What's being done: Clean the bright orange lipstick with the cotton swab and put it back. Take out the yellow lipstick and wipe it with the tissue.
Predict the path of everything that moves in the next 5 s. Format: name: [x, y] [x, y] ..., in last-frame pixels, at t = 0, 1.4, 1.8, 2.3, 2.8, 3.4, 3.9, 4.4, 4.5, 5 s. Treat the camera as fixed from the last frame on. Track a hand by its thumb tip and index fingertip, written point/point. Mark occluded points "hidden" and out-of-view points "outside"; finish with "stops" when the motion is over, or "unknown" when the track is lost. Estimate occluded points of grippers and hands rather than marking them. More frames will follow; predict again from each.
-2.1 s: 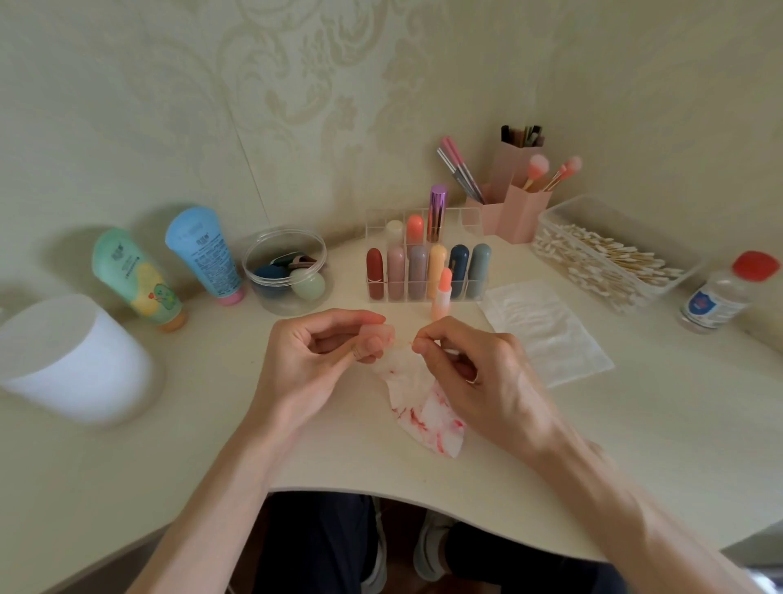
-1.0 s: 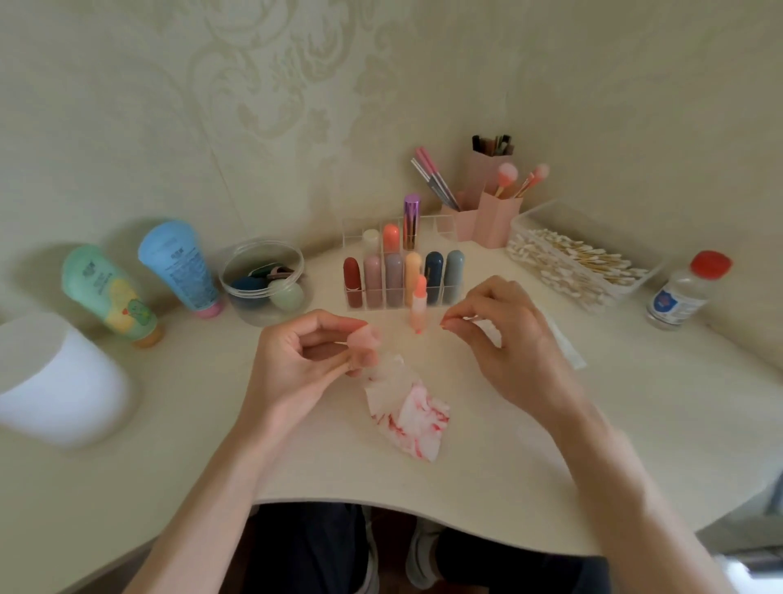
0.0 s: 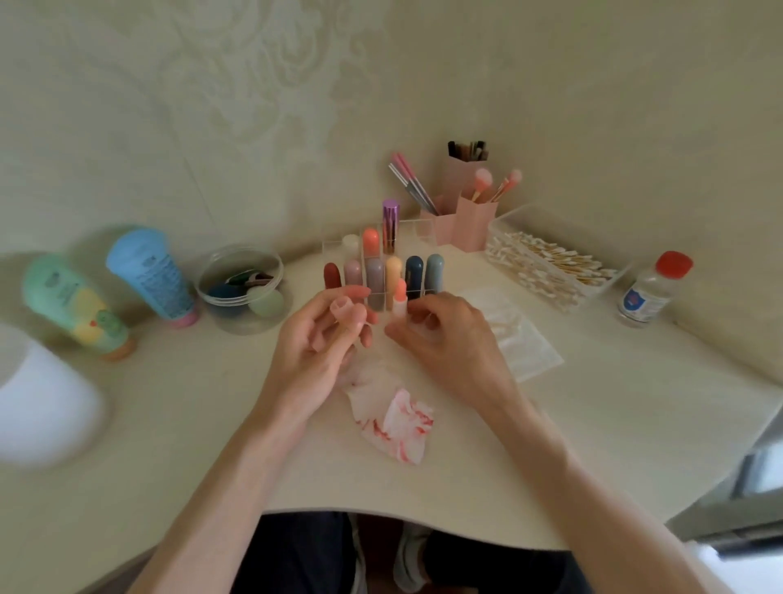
bright orange lipstick: [399, 305] [366, 333] [388, 314] [392, 320] [388, 316] [401, 309] [332, 227] [336, 252] stops
pale pink lipstick cap: [344, 309] [320, 330] [333, 316] [356, 313] [364, 307] [384, 296] [322, 210] [332, 236] stops
left hand: [364, 309]/[370, 301] [390, 330]/[368, 331] [363, 308]/[367, 284] [369, 322]/[353, 294] [359, 316]/[357, 290] [393, 311]/[387, 279] [333, 222]/[320, 203] [339, 236]/[326, 229] [338, 236]/[326, 231] [359, 244]/[353, 223]
right hand: [389, 323]/[403, 314] [362, 349]/[395, 336] [377, 336]/[406, 317] [384, 337]/[399, 311] [391, 335]/[395, 302] [401, 330]/[404, 306] [415, 323]/[416, 297] stops

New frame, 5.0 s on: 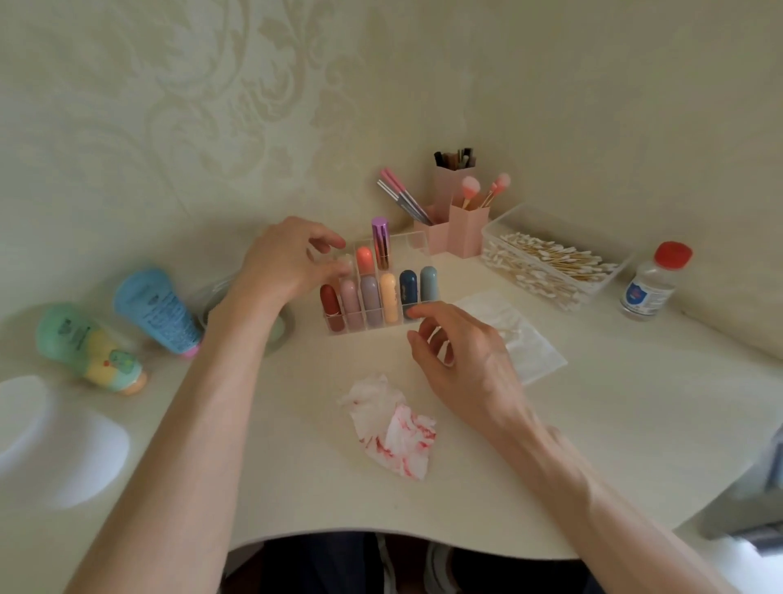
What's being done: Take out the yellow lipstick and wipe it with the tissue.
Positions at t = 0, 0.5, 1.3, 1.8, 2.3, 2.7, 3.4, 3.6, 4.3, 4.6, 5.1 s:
yellow lipstick in a white tube: [346, 268] [343, 245] [396, 330] [380, 340] [366, 342] [361, 347] [313, 330] [315, 331] [360, 339] [356, 332] [365, 335]
translucent whitish lipstick cap: [344, 260] [331, 229] hidden hidden hidden hidden hidden hidden hidden hidden hidden
white tissue with red stains: [390, 426] [390, 426] [390, 426] [390, 426] [390, 426] [390, 426] [390, 426] [393, 431] [417, 333] [396, 342] [388, 369]
left hand: [352, 262]/[345, 242] [341, 234]/[332, 220] [329, 357]/[333, 337] [371, 342]/[367, 323] [355, 343]/[353, 329] [356, 349]/[361, 334] [342, 345]/[340, 324] [338, 344]/[340, 326] [370, 359]/[383, 349] [362, 361]/[369, 348] [370, 370]/[375, 358]
right hand: [416, 335]/[411, 313] [418, 334]/[414, 313] [396, 348]/[403, 326] [384, 357]/[386, 335] [385, 355]/[380, 346] [401, 333]/[379, 375] [376, 386]/[386, 368] [380, 438]/[385, 393] [417, 331]/[422, 339] [392, 356]/[382, 387] [390, 361]/[386, 343]

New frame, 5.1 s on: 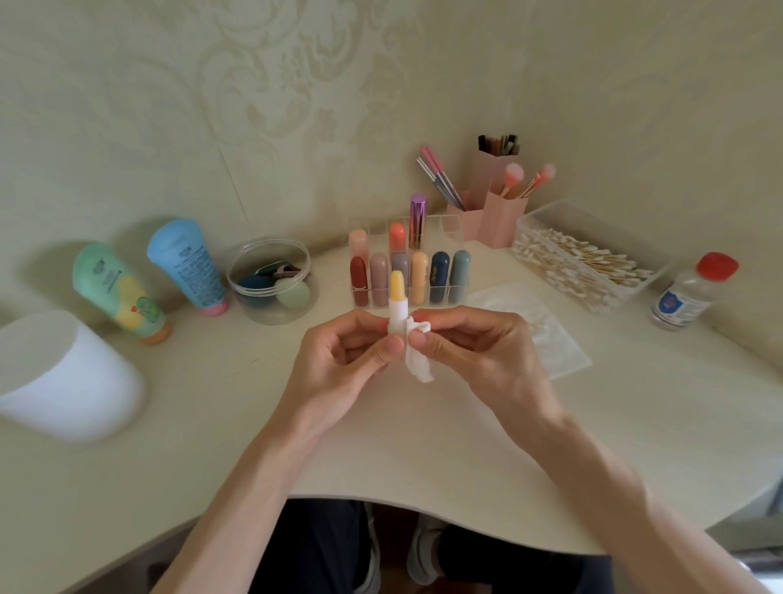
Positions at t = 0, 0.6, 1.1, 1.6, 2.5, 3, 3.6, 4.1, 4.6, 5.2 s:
yellow lipstick in a white tube: [398, 310] [407, 323] [413, 326] [414, 329] [406, 318] [402, 309] [408, 313] [407, 317] [411, 316] [400, 313]
left hand: [399, 346]/[402, 335] [415, 358]/[410, 345] [425, 360]/[393, 353] [413, 357]/[413, 339] [411, 349]/[403, 337] [393, 335]/[390, 334] [404, 343]/[401, 335] [404, 342]/[411, 304] [397, 336]/[401, 334] [401, 347]/[390, 327]
right hand: [420, 339]/[416, 321] [414, 344]/[402, 327] [410, 344]/[407, 328] [422, 349]/[420, 340] [419, 339]/[415, 329] stops

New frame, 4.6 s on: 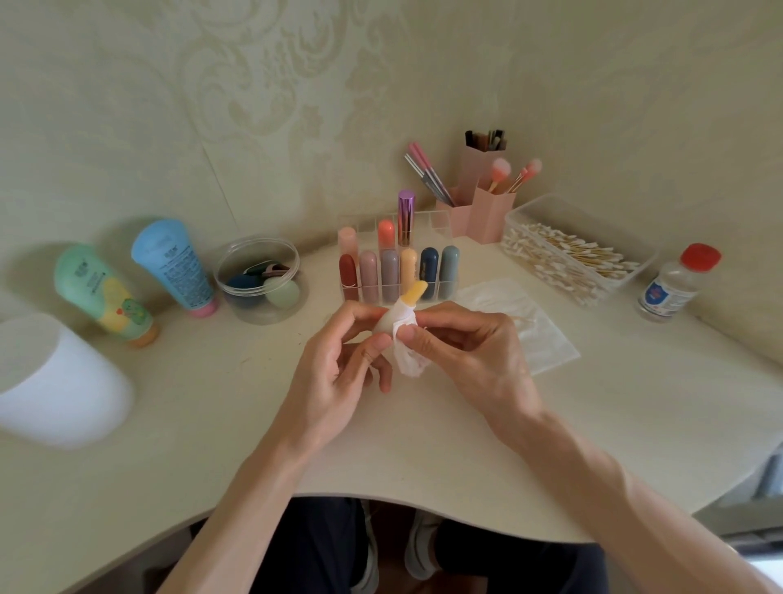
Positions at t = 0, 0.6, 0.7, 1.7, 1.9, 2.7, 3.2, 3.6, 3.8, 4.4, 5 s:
yellow lipstick in a white tube: [400, 312] [389, 309] [392, 311] [385, 314] [389, 316] [396, 319] [397, 320] [395, 326] [380, 308] [385, 308] [390, 306]
white tissue with red stains: [409, 344] [405, 347] [406, 348] [406, 351] [406, 351] [407, 349] [415, 349] [416, 350] [424, 342] [432, 358] [417, 383]
left hand: [387, 332]/[390, 330] [390, 343]/[380, 324] [388, 342]/[381, 330] [398, 358]/[387, 333] [397, 355]/[391, 327] [406, 357]/[382, 337] [400, 349]/[410, 322] [394, 350]/[412, 327] [379, 330]/[393, 311] [393, 327]/[387, 314] [401, 324]/[385, 290]
right hand: [409, 331]/[404, 319] [402, 334]/[401, 324] [404, 334]/[400, 323] [402, 340]/[401, 328] [400, 340]/[401, 328] [400, 341]/[400, 336] [408, 340]/[407, 332] [409, 344]/[408, 336] [415, 326]/[413, 327] [428, 318]/[436, 306] [428, 337]/[434, 315]

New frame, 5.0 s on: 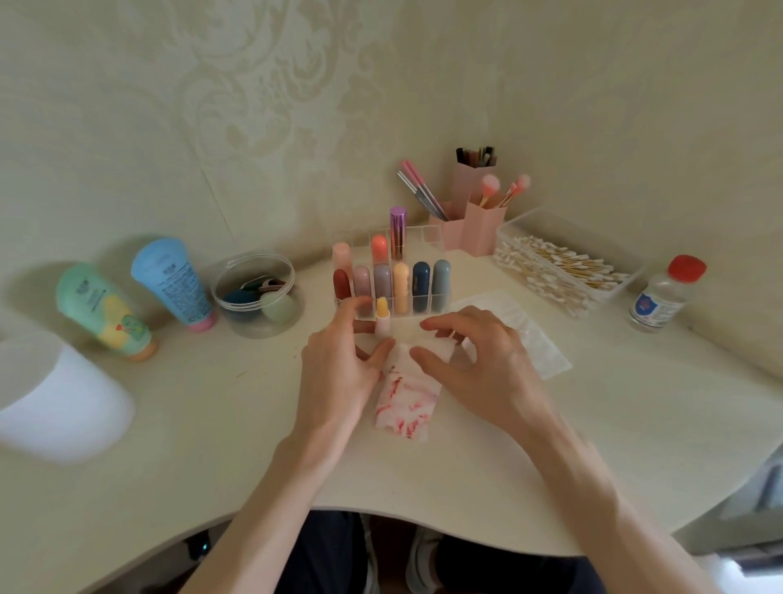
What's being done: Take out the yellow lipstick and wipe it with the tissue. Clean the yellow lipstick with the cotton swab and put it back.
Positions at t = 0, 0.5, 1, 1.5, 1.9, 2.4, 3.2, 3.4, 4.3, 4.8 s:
pink-stained cotton swab: hidden hidden [491, 326] [413, 335] [402, 343] [395, 349] [388, 347] [388, 347] [389, 349] [389, 355]
translucent whitish lipstick cap: hidden hidden [324, 336] [329, 325] [368, 346] [366, 348] [370, 353] [370, 353] [370, 354] [361, 348]
left hand: [393, 337]/[378, 304] [384, 344]/[367, 305] [322, 341]/[315, 317] [334, 333]/[336, 311] [361, 346]/[371, 336] [359, 352]/[369, 339] [364, 357]/[371, 339] [363, 357]/[372, 341] [363, 360]/[370, 342] [354, 352]/[363, 336]
right hand: [419, 349]/[426, 328] [466, 320]/[491, 350] [497, 331]/[497, 323] [433, 331]/[425, 332] [413, 336]/[413, 340] [406, 345]/[407, 347] [407, 343]/[409, 347] [409, 338]/[411, 344] [409, 342]/[409, 347] [402, 352]/[402, 354]

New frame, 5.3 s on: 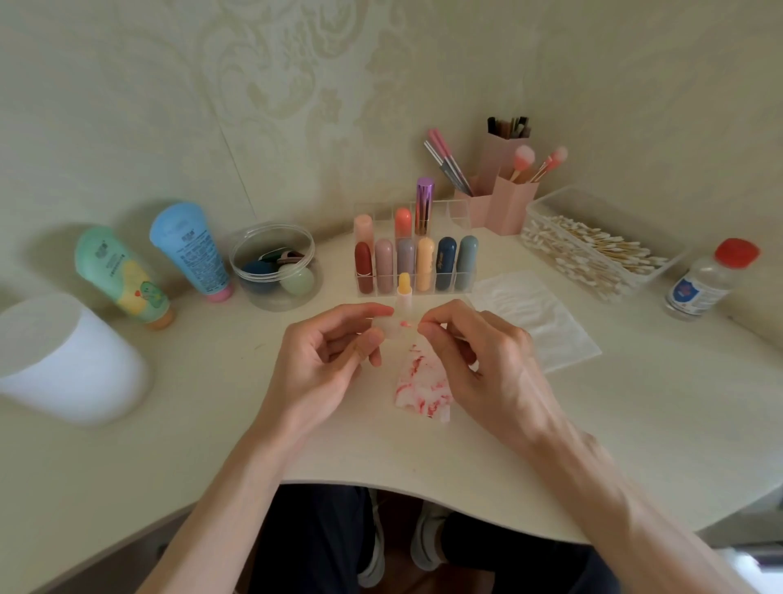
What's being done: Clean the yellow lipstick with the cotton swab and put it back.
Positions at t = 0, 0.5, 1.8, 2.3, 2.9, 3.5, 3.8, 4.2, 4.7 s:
pink-stained cotton swab: [420, 325] [457, 298] [465, 311] [464, 312] [466, 310] [455, 301] [436, 314] [433, 320] [427, 328]
yellow lipstick in a white tube: [405, 294] [405, 294] [405, 294] [405, 294] [405, 294] [400, 293] [404, 294] [414, 298] [420, 309]
translucent whitish lipstick cap: [388, 326] [372, 316] [357, 316] [343, 314] stops
left hand: [380, 332]/[388, 315] [373, 327]/[373, 309] [359, 325]/[347, 310] [331, 330]/[347, 307] [391, 324]/[377, 301] [416, 310]/[405, 309] [415, 330]/[416, 321] [422, 333]/[428, 317] [416, 336]/[430, 305]
right hand: [436, 323]/[433, 329] [468, 304]/[470, 302] [471, 313]/[472, 316] [470, 314]/[471, 317] [471, 313]/[474, 316] [465, 302]/[461, 301] [448, 315]/[442, 310] [439, 324]/[431, 316] [438, 331]/[429, 317]

